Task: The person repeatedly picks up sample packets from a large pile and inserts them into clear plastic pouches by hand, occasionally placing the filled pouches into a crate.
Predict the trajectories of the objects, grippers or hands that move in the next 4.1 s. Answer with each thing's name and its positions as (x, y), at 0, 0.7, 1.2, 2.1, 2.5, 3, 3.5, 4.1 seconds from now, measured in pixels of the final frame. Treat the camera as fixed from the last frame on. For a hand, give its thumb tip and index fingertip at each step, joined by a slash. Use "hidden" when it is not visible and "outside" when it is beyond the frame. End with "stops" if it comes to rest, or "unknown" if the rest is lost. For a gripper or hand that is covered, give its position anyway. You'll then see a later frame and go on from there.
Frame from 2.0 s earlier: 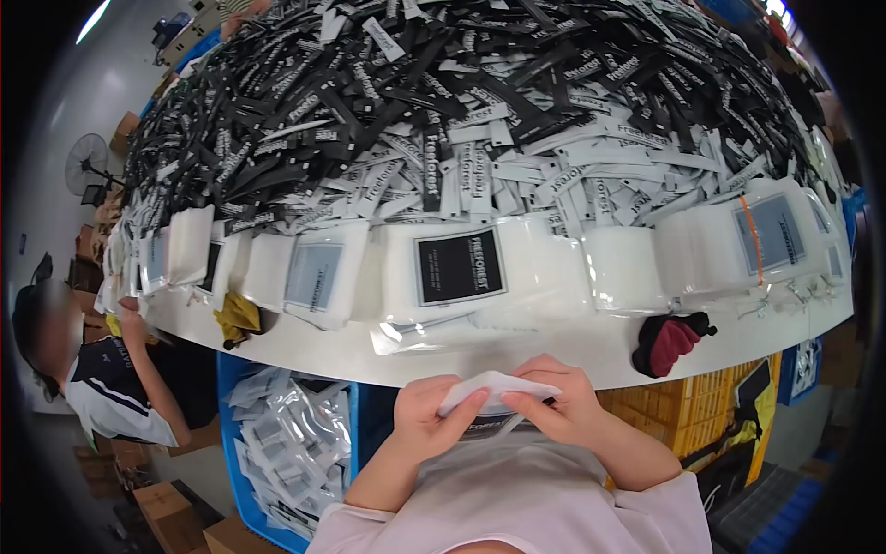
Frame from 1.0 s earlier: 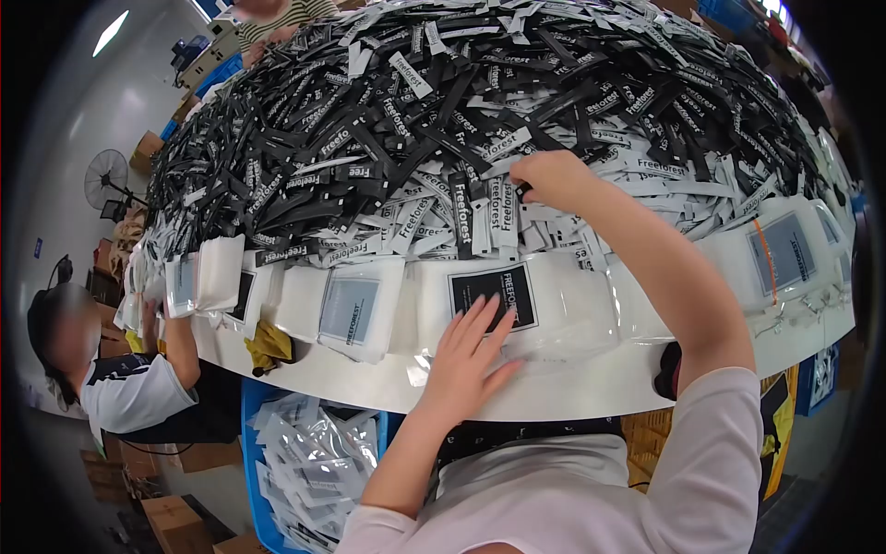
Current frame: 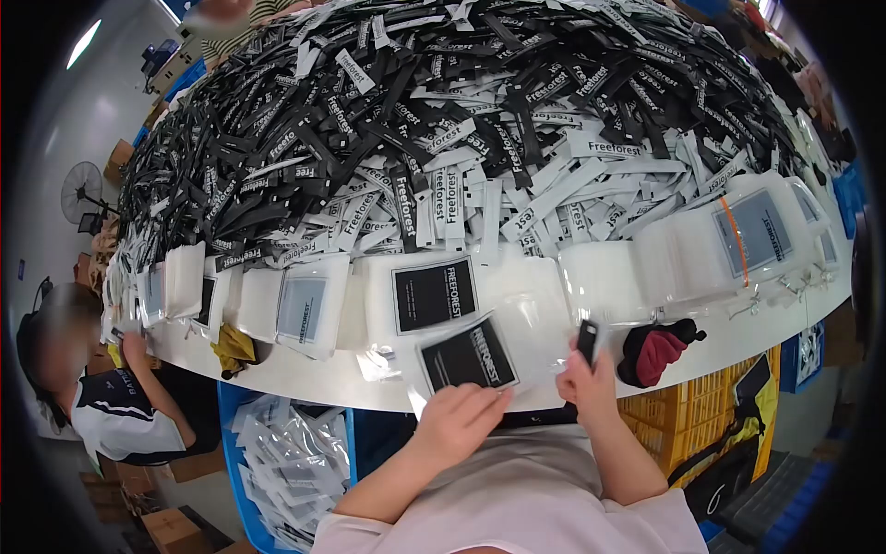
clear pouch with black label: (485, 355) (457, 425) (455, 411) (473, 405) (399, 442) hidden hidden hidden
clear pouch with black label: (454, 292) (454, 292) (454, 292) (454, 292) (454, 292) (454, 292) (440, 299) (477, 372)
black and white sample packets: (587, 343) (504, 422) (491, 396) hidden hidden hidden hidden hidden
black and white sample packets: hidden hidden hidden hidden hidden (422, 157) (536, 168) (569, 343)
left hand: (494, 409)/(504, 395) (467, 434)/(459, 380) (494, 417)/(447, 355) (466, 416)/(454, 368) (371, 448)/(376, 434) (363, 440)/(347, 398) (439, 337)/(440, 317) (497, 425)/(510, 401)
right hand: (564, 352)/(565, 360) (476, 449)/(481, 426) (482, 406)/(459, 392) (490, 394)/(491, 374) (436, 410)/(427, 402) (422, 173)/(425, 166) (488, 184)/(516, 160) (552, 350)/(556, 352)

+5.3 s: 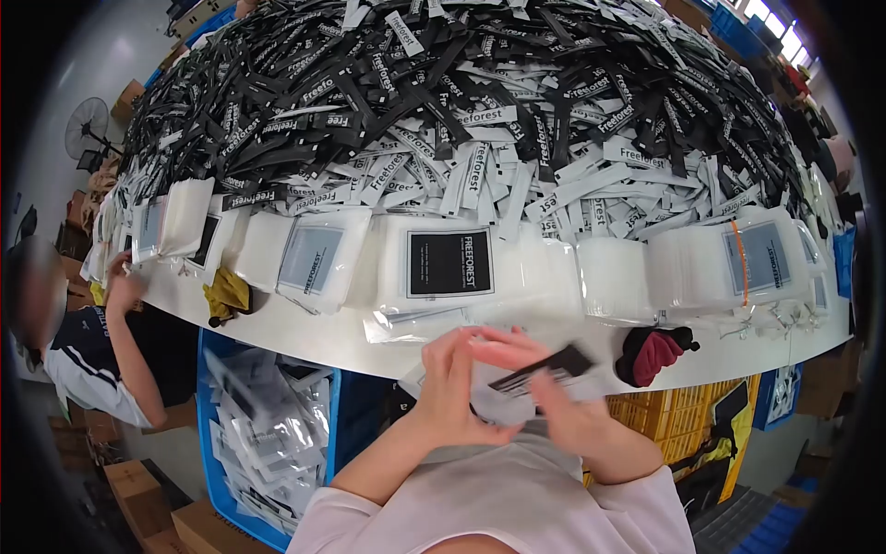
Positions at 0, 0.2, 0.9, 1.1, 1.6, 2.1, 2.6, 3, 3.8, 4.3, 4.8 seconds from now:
clear pouch with black label: (485, 391) (483, 377) (486, 383) (476, 383) (353, 411) hidden hidden hidden hidden hidden hidden
clear pouch with black label: (469, 263) (469, 263) (469, 263) (469, 263) (469, 263) (469, 263) (465, 264) (478, 275) (488, 410) (476, 381) (488, 380)
black and white sample packets: (543, 373) (499, 357) hidden hidden hidden hidden hidden hidden hidden hidden hidden
black and white sample packets: hidden hidden hidden hidden hidden (533, 127) (632, 344) (603, 328) (527, 402) (603, 345) (506, 366)
left hand: (515, 421)/(470, 331) (509, 415)/(457, 319) (509, 425)/(483, 330) (487, 393)/(462, 329) (343, 424)/(345, 408) (447, 359)/(449, 316) (472, 305)/(477, 286) (486, 314)/(496, 298) (503, 433)/(517, 362) (508, 403)/(471, 325) (517, 409)/(452, 315)
right hand: (507, 397)/(483, 349) (507, 396)/(520, 340) (507, 412)/(503, 394) (500, 368)/(503, 356) (500, 302)/(491, 284) (537, 123)/(555, 119) (598, 326)/(606, 320) (588, 330)/(591, 307) (497, 410)/(501, 386) (614, 329)/(595, 328) (516, 390)/(534, 333)

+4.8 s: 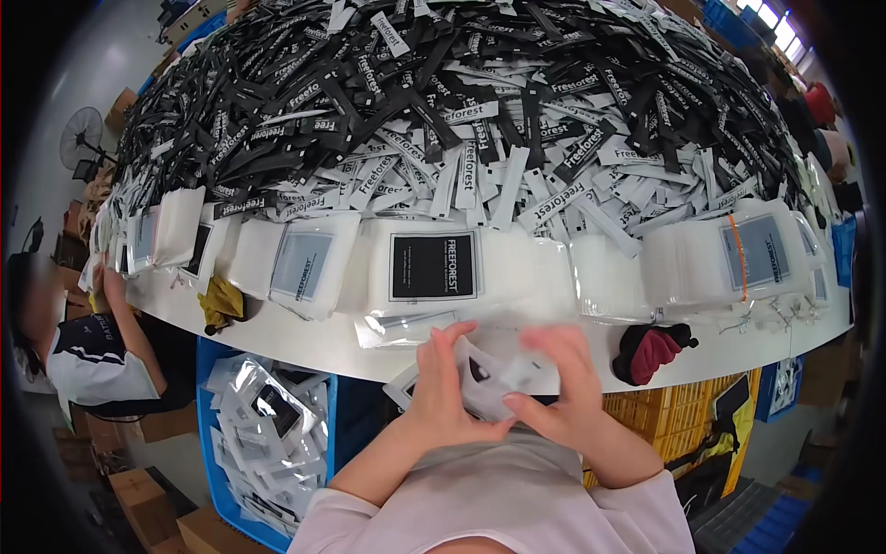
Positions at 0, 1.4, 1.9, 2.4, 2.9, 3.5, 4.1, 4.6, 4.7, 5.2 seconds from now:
clear pouch with black label: (480, 384) (262, 382) stops
clear pouch with black label: (453, 266) (453, 266) (453, 266) (451, 287) (465, 380) (470, 413) (497, 392) (493, 380) (490, 391) (482, 379)
black and white sample packets: hidden (582, 158) (592, 153) (605, 365) (527, 392) (512, 404) (563, 393) hidden hidden hidden
left hand: (511, 412)/(439, 321) (336, 428)/(326, 390) (463, 315)/(471, 288) (446, 339)/(463, 314) (516, 406)/(525, 338) (485, 424)/(487, 357) (500, 399)/(456, 327) (501, 414)/(488, 337) (505, 425)/(499, 341) (497, 380)/(445, 290)
right hand: (506, 396)/(523, 338) (546, 217)/(535, 203) (602, 164)/(579, 142) (585, 351)/(581, 358) (503, 396)/(515, 355) (482, 427)/(485, 397) (550, 393)/(511, 375) (491, 413)/(495, 391) (502, 418)/(503, 401) (509, 359)/(524, 336)

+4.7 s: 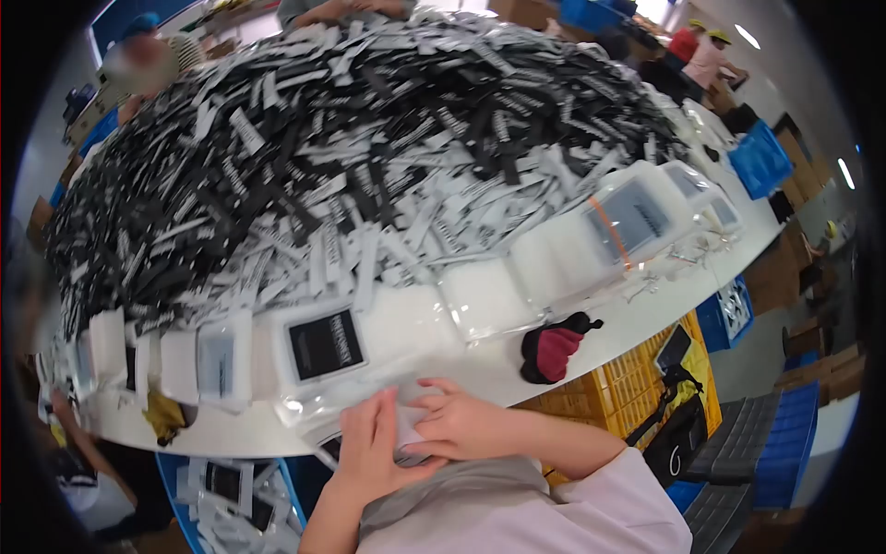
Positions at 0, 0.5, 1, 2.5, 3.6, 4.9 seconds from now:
clear pouch with black label: (388, 432) (380, 421) (343, 448) hidden hidden hidden
clear pouch with black label: (345, 341) (345, 341) (345, 341) (369, 370) (373, 434) (391, 439)
black and white sample packets: hidden hidden hidden (514, 347) (471, 379) hidden
left hand: (428, 458)/(381, 389) (396, 422)/(327, 358) (316, 459)/(319, 445) (393, 393)/(396, 368) (385, 448)/(339, 391) (378, 436)/(370, 409)
right hand: (418, 452)/(413, 438) (390, 401)/(396, 379) (377, 436)/(373, 425) (482, 356)/(483, 372) (429, 397)/(432, 390) (397, 432)/(387, 418)

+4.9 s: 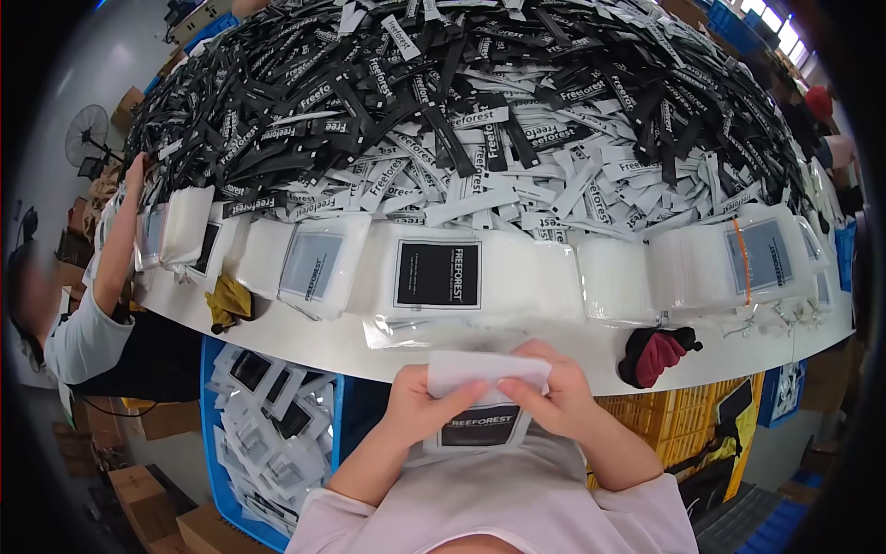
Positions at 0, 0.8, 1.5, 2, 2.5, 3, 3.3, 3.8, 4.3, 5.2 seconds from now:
clear pouch with black label: (458, 276) (458, 276) (455, 274) (478, 321) (473, 387) (468, 375) (481, 378) (482, 372) (485, 373) (447, 410)
black and white sample packets: hidden (531, 78) (643, 348) (612, 339) (529, 393) (608, 349) (561, 374) (518, 371) hidden hidden
left hand: (482, 390)/(483, 359) (312, 440)/(299, 401) (463, 315)/(466, 292) (496, 369)/(508, 355) (498, 416)/(495, 348) (491, 401)/(469, 321) (510, 403)/(468, 320) (510, 406)/(476, 318) (503, 407)/(484, 324) (419, 406)/(435, 386)
right hand: (503, 392)/(499, 374) (533, 102)/(538, 97) (608, 319)/(624, 318) (580, 341)/(575, 346) (492, 401)/(500, 387) (594, 347)/(585, 349) (537, 365)/(497, 347) (524, 387)/(541, 329) (507, 398)/(518, 380) (475, 397)/(471, 389)

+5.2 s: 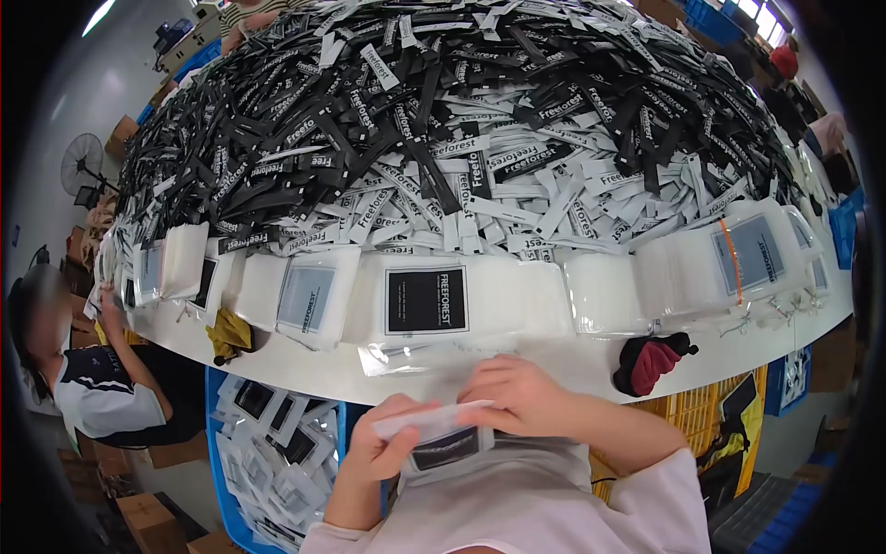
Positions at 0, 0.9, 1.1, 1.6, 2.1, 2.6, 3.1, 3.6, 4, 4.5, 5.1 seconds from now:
clear pouch with black label: (446, 299) (446, 299) (446, 299) (455, 334) (447, 398) (466, 416) (469, 405) (473, 404) (471, 410) hidden hidden
black and white sample packets: (530, 162) (526, 160) (690, 253) (619, 352) (526, 411) (519, 407) (512, 390) hidden hidden hidden hidden
black sample packet: hidden hidden hidden (477, 173) (477, 173) (477, 173) (477, 173) (477, 173) (477, 173) (477, 173) (508, 188)
left hand: (414, 430)/(429, 410) (462, 356)/(462, 317) (469, 339)/(470, 310) (476, 365)/(482, 351) (504, 416)/(495, 356) (483, 432)/(468, 370) (509, 429)/(448, 352) (488, 427)/(459, 349) (461, 402)/(465, 383) (309, 461)/(298, 437) (462, 342)/(457, 309)
right hand: (467, 419)/(463, 411) (527, 170)/(523, 148) (653, 238)/(653, 235) (590, 348)/(583, 366) (487, 417)/(491, 404) (491, 414)/(509, 398) (490, 400)/(473, 358) (499, 421)/(500, 410) (483, 399)/(485, 387) (486, 203)/(490, 187) (498, 166)/(520, 125)

